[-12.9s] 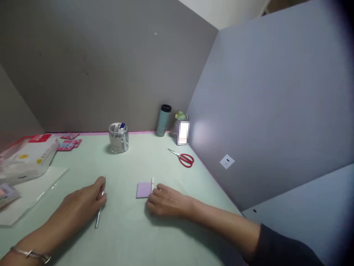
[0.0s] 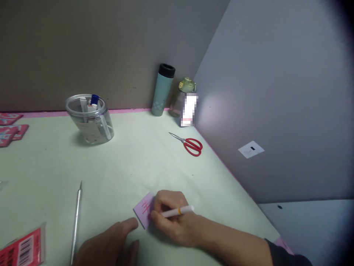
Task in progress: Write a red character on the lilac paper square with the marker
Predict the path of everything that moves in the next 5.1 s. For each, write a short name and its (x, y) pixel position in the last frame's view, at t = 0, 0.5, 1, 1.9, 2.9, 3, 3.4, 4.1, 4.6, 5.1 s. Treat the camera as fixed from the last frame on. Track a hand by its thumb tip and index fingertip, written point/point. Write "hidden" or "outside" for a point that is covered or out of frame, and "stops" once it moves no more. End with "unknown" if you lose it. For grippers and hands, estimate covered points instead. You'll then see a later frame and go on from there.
white marker with red tip: (173, 213) (175, 195) (174, 196) (176, 205) (179, 204) (182, 204) (175, 214) (174, 211) stops
right hand: (154, 215)/(164, 221) (159, 198)/(165, 201) (159, 200)/(167, 200) (158, 208)/(165, 209) (165, 207)/(174, 211) (167, 206)/(175, 211) (158, 214)/(166, 220) (158, 212)/(167, 217) (162, 209)/(169, 215) (161, 212)/(170, 217)

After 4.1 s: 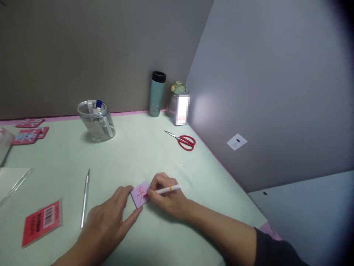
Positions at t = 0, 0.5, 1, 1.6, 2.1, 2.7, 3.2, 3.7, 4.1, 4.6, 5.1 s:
white marker with red tip: (163, 191) (164, 189) (164, 190) (164, 192) (164, 191) (164, 178) (162, 182) (161, 182) (161, 182) (164, 181) (165, 179)
right hand: (149, 191)/(156, 195) (152, 189)/(158, 193) (152, 192)/(158, 195) (151, 194)/(158, 197) (153, 194)/(159, 196) (149, 183)/(153, 182) (149, 187)/(154, 187) (148, 188)/(153, 188) (148, 188)/(153, 188) (154, 187)/(157, 187) (153, 183)/(157, 184)

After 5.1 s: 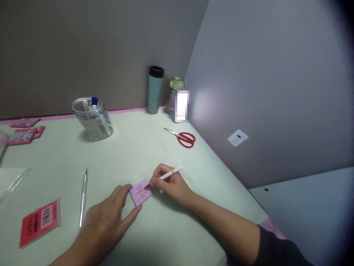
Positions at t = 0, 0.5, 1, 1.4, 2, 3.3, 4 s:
white marker with red tip: (164, 177) (159, 181) (162, 178) (157, 185) (159, 180) (158, 180) (158, 183)
right hand: (152, 181)/(156, 182) (147, 186)/(152, 186) (150, 182)/(154, 184) (142, 191)/(148, 192) (147, 184)/(152, 185) (145, 183)/(149, 184) (147, 188)/(150, 190)

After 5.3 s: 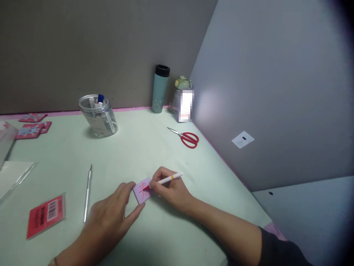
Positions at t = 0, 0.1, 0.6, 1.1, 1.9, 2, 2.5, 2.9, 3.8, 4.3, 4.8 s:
right hand: (151, 185)/(154, 187) (148, 187)/(153, 189) (148, 187)/(153, 190) (153, 182)/(158, 186) (146, 186)/(152, 188) (146, 186)/(152, 188) (151, 181)/(155, 184) (148, 183)/(153, 185) (150, 180)/(153, 184) (153, 177)/(157, 181) (152, 180)/(156, 183)

